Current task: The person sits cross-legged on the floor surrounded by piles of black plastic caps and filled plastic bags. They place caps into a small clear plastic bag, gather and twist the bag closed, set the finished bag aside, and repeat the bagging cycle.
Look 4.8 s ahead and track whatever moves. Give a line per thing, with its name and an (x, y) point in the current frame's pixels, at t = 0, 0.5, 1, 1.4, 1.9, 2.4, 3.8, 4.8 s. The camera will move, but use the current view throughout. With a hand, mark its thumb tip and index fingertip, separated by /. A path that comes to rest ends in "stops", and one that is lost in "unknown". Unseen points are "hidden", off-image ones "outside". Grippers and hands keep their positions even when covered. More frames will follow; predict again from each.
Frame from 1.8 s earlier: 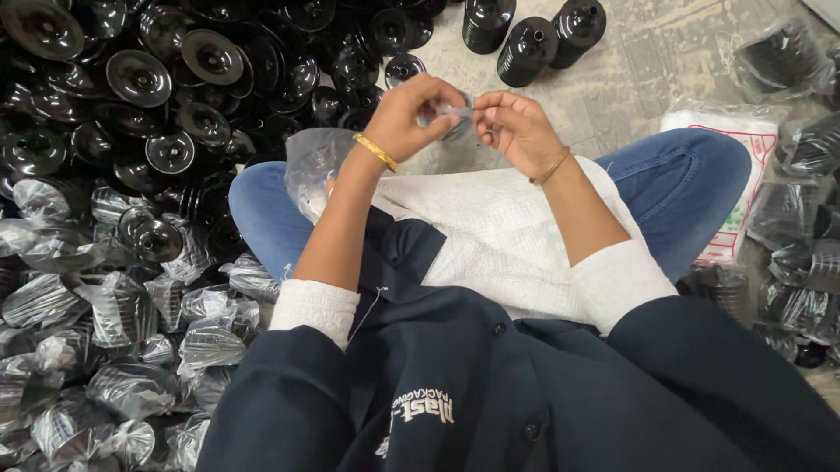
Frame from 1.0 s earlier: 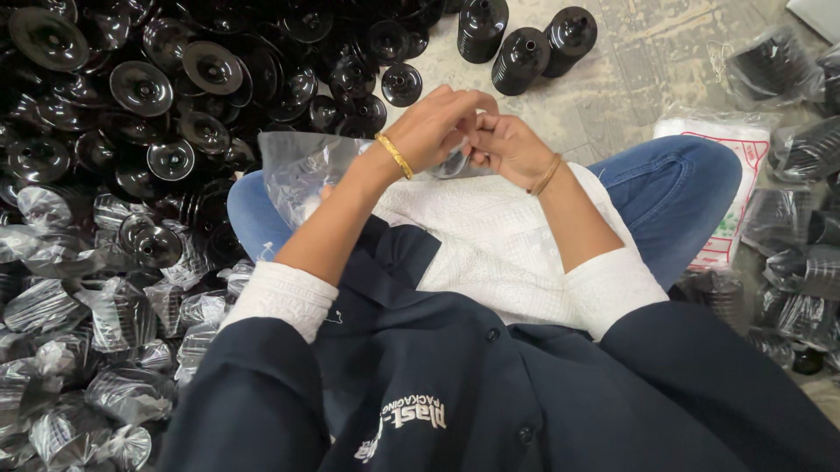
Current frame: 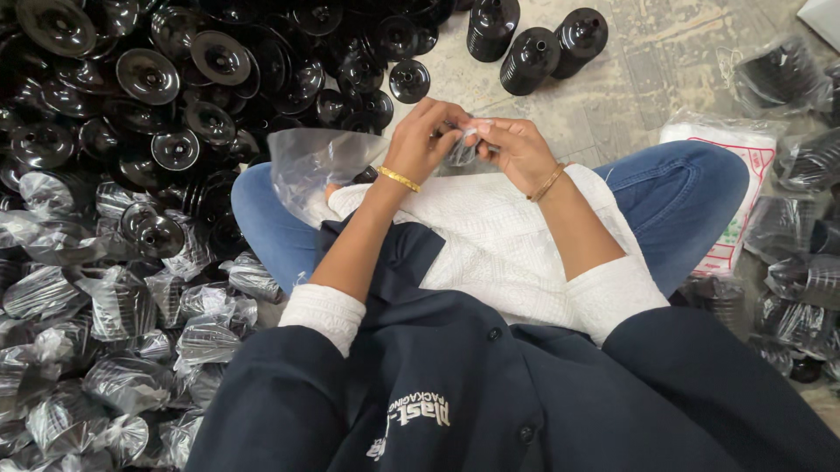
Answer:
bagged stack of black caps: (461, 149) (466, 149) (475, 156) (469, 150) (469, 150) (468, 154) (464, 160) (469, 165)
left hand: (456, 137)/(459, 119) (465, 134)/(471, 110) (467, 151)/(491, 119) (461, 147)/(476, 121) (464, 135)/(461, 128) (464, 137)/(464, 132) (460, 133)/(462, 125) (466, 152)/(464, 143)
right hand: (485, 128)/(468, 126) (479, 131)/(476, 122) (488, 126)/(483, 123) (484, 143)/(484, 134) (478, 135)/(479, 129) (479, 129)/(479, 123) (483, 133)/(479, 130) (486, 135)/(483, 133)

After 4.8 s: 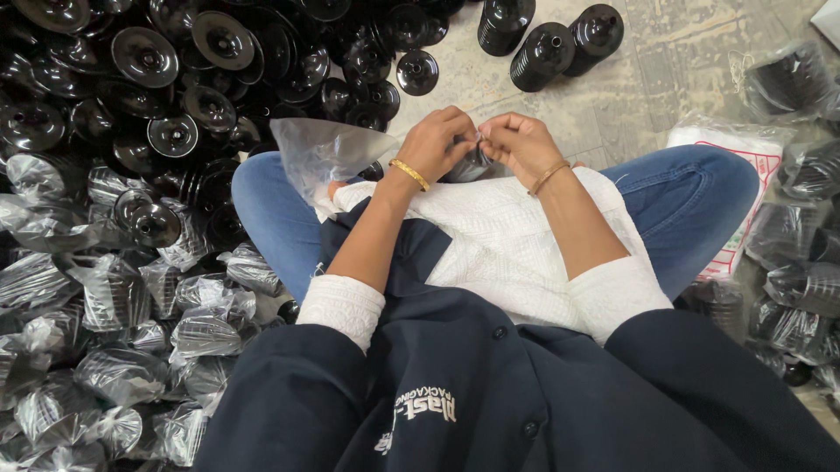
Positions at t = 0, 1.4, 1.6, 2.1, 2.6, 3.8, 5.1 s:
clear plastic bag: (325, 153) (325, 153) (325, 153) (325, 153) (325, 153) (325, 153) (426, 131)
left hand: (471, 147)/(469, 138) (469, 134)/(457, 110) (468, 131)/(454, 111) (455, 136)/(464, 131) (447, 139)/(445, 133) (434, 114)/(454, 105) (408, 68)/(421, 56)
right hand: (490, 130)/(487, 128) (474, 136)/(477, 129) (474, 128)/(478, 121) (467, 142)/(468, 140) (472, 142)/(472, 137) unknown

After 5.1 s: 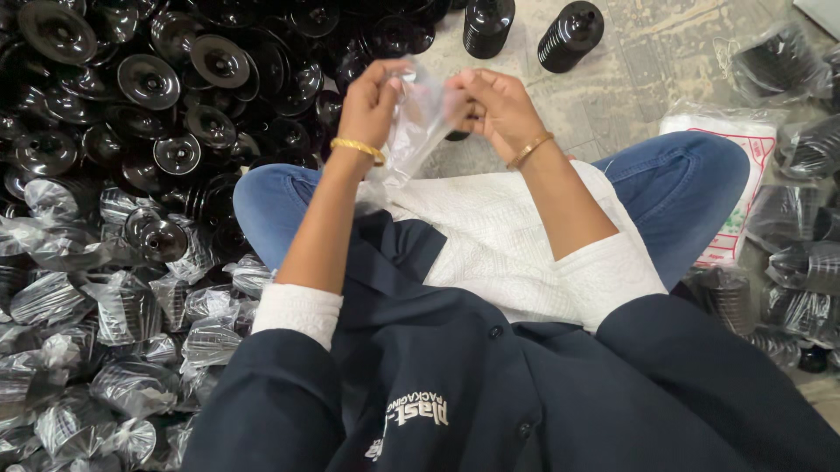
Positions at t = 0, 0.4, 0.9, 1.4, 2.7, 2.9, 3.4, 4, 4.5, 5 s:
clear plastic bag: (412, 131) (421, 159) (425, 164) (433, 151) (458, 122) (450, 138) (452, 136) (452, 133) (461, 147) (441, 152)
stack of black caps: (457, 131) (457, 131) (457, 131) (457, 131) (456, 110) (455, 114) (443, 134) (444, 133) (453, 148) (429, 158)
left hand: (400, 77)/(411, 65) (414, 102)/(420, 70) (434, 105)/(438, 99) (436, 100)/(435, 119) (433, 118)/(430, 113) (447, 122)/(437, 112) (440, 80)/(439, 89) (446, 110)/(443, 102) (445, 125)/(443, 116) (433, 137)/(443, 130)
right hand: (466, 74)/(451, 86) (447, 112)/(447, 113) (455, 130)/(463, 131) (482, 105)/(474, 105) (481, 107)/(480, 105) (486, 95)/(487, 99) (481, 110)/(480, 117) (491, 131)/(485, 137) (475, 129)/(475, 143) (468, 130)/(464, 117)

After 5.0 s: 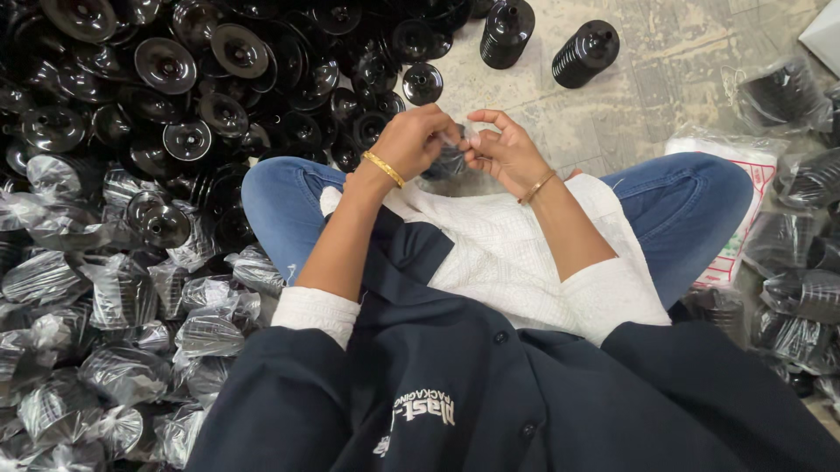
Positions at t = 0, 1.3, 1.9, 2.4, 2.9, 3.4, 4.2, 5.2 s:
clear plastic bag: (451, 157) (477, 179) (485, 150) (478, 150) (477, 147) (482, 143) (483, 134) (482, 154)
stack of black caps: (449, 161) (477, 181) (485, 150) (478, 153) (476, 151) (481, 147) (483, 137) (482, 164)
left hand: (443, 142)/(453, 136) (472, 162)/(490, 162) (477, 143)/(492, 96) (471, 142)/(478, 127) (465, 140)/(466, 133) (474, 138)/(475, 127) (477, 142)/(494, 102) (477, 129)/(486, 109)
right hand: (477, 138)/(473, 124) (493, 136)/(485, 141) (483, 146)/(471, 142) (494, 137)/(484, 144) (497, 132)/(482, 134) (497, 133)/(485, 134) (495, 133)/(493, 129) (496, 124)/(497, 121)

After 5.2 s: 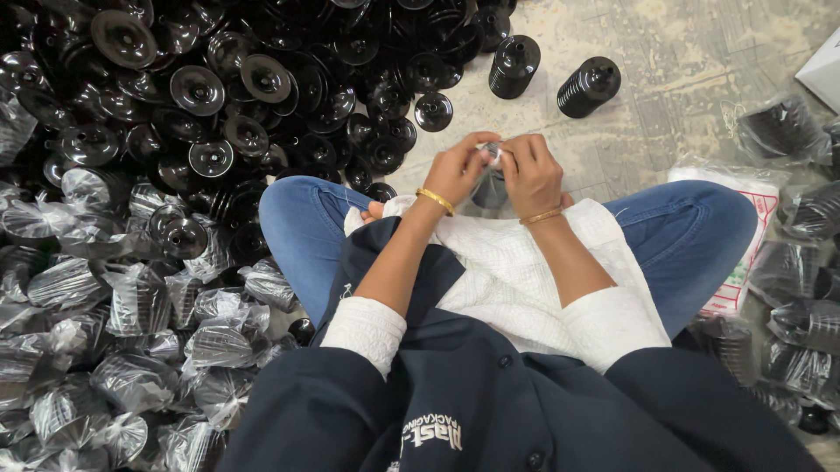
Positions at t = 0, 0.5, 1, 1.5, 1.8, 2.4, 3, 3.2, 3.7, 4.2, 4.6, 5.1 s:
clear plastic bag: (490, 178) (488, 150) (473, 188) (476, 185) (473, 191) (481, 175) (477, 172) (475, 173) (483, 179) (494, 169) (484, 179) (488, 157)
stack of black caps: (490, 187) (488, 151) (473, 193) (476, 189) (473, 195) (481, 178) (475, 176) (474, 177) (481, 183) (494, 173) (483, 183) (488, 158)
left hand: (485, 154)/(494, 135) (475, 142)/(472, 140) (467, 150)/(465, 148) (476, 157)/(477, 151) (471, 154)/(478, 135) (480, 159)/(482, 153) (477, 156)/(476, 149) (475, 152)/(477, 141) (479, 154)/(480, 148) (480, 163)/(485, 152) stops
right hand: (503, 150)/(505, 147) (500, 154)/(504, 150) (485, 171)/(483, 172) (493, 160)/(494, 154) (489, 167)/(489, 161) (495, 157)/(495, 152) (478, 165)/(476, 157) (487, 155)/(483, 155) (498, 147)/(489, 147) (503, 157)/(498, 152) (493, 167)/(492, 159) (497, 157)/(495, 143)

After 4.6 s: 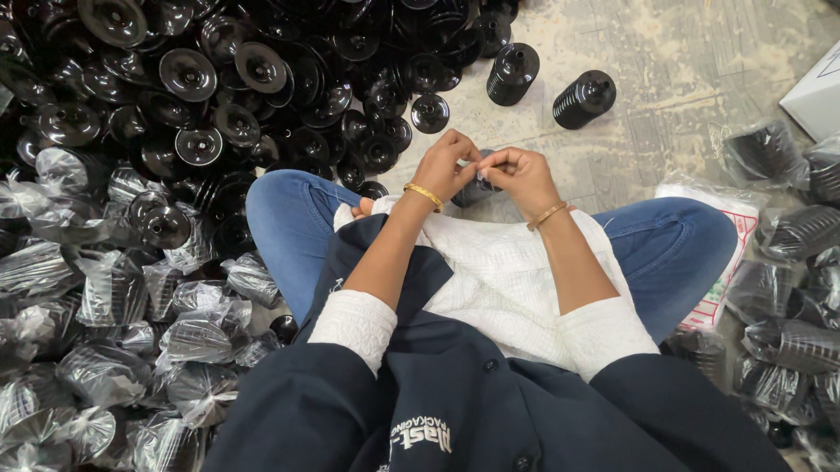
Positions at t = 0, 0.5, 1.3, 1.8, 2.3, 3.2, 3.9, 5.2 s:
clear plastic bag: (476, 184) (482, 162) (478, 161) (507, 155) hidden hidden hidden hidden
stack of black caps: (475, 187) (482, 163) (478, 163) (507, 155) hidden hidden hidden hidden
stack of black caps: (512, 75) (512, 75) (512, 75) (512, 75) (512, 75) (465, 151) (458, 148) (452, 156)
stack of black caps: (584, 100) (584, 100) (584, 100) (584, 100) (584, 100) (501, 99) (469, 113) (469, 113)
left hand: (476, 166)/(476, 158) (473, 167)/(475, 156) (466, 150)/(462, 144) (481, 162)/(482, 146) (469, 146)/(477, 137) (479, 145)/(467, 125) (474, 142)/(455, 115) (435, 117)/(422, 112)
right hand: (485, 172)/(485, 164) (490, 162)/(489, 149) (493, 164)/(496, 161) (494, 177)/(528, 128) (695, 95)/(756, 46) (509, 108)/(506, 68) (497, 154)/(525, 93) (730, 236)/(727, 250)

